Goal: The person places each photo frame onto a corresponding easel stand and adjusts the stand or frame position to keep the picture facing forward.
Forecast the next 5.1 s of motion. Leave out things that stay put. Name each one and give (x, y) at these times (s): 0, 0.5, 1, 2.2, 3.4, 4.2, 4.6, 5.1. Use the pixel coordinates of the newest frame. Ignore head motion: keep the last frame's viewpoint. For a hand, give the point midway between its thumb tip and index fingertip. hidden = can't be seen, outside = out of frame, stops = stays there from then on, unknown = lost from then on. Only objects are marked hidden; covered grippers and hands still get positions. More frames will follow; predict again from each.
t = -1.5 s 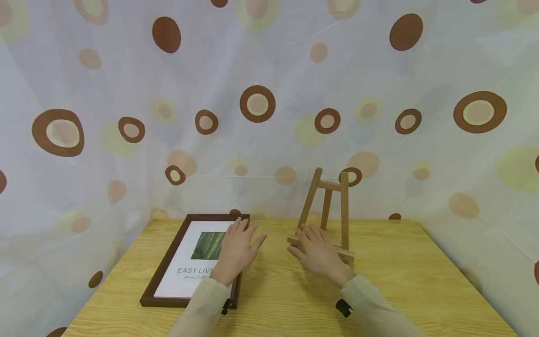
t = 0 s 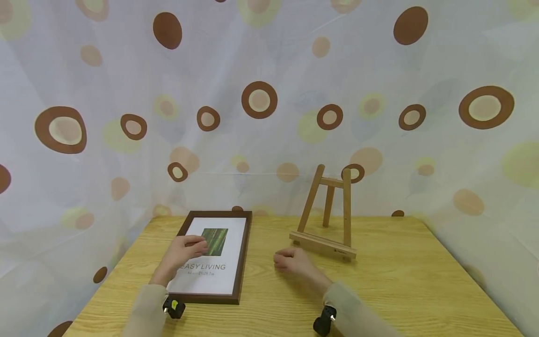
brown wooden photo frame: (204, 254) (204, 254) (204, 254) (205, 253) (213, 232) (219, 221) (226, 216) (238, 209)
left hand: (214, 238) (191, 238) (169, 249) (175, 262) (179, 248) (184, 244) (191, 243) (206, 243)
right hand: (282, 252) (267, 258) (259, 263) (254, 264) (262, 251) (267, 247) (274, 244) (287, 236)

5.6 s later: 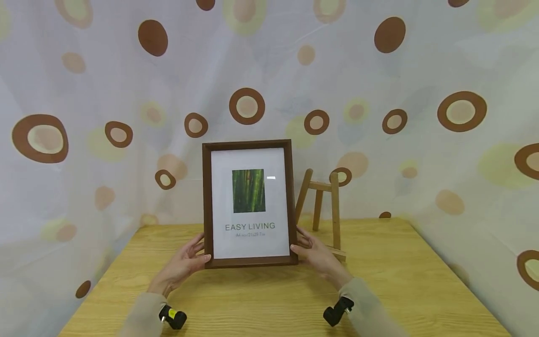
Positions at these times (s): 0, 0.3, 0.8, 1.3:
brown wooden photo frame: (249, 203) (256, 199) (268, 195) (283, 189)
left hand: (217, 241) (224, 237) (234, 230) (247, 225)
right hand: (298, 233) (306, 231) (315, 227) (328, 225)

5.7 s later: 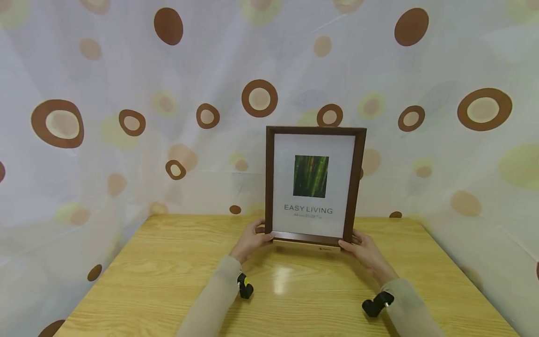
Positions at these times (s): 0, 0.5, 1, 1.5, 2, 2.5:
brown wooden photo frame: (311, 187) (303, 186) (293, 186) stops
small wooden easel stand: (307, 246) (300, 246) (291, 245) stops
left hand: (280, 227) (273, 228) (265, 227) stops
right hand: (345, 231) (337, 229) (328, 228) stops

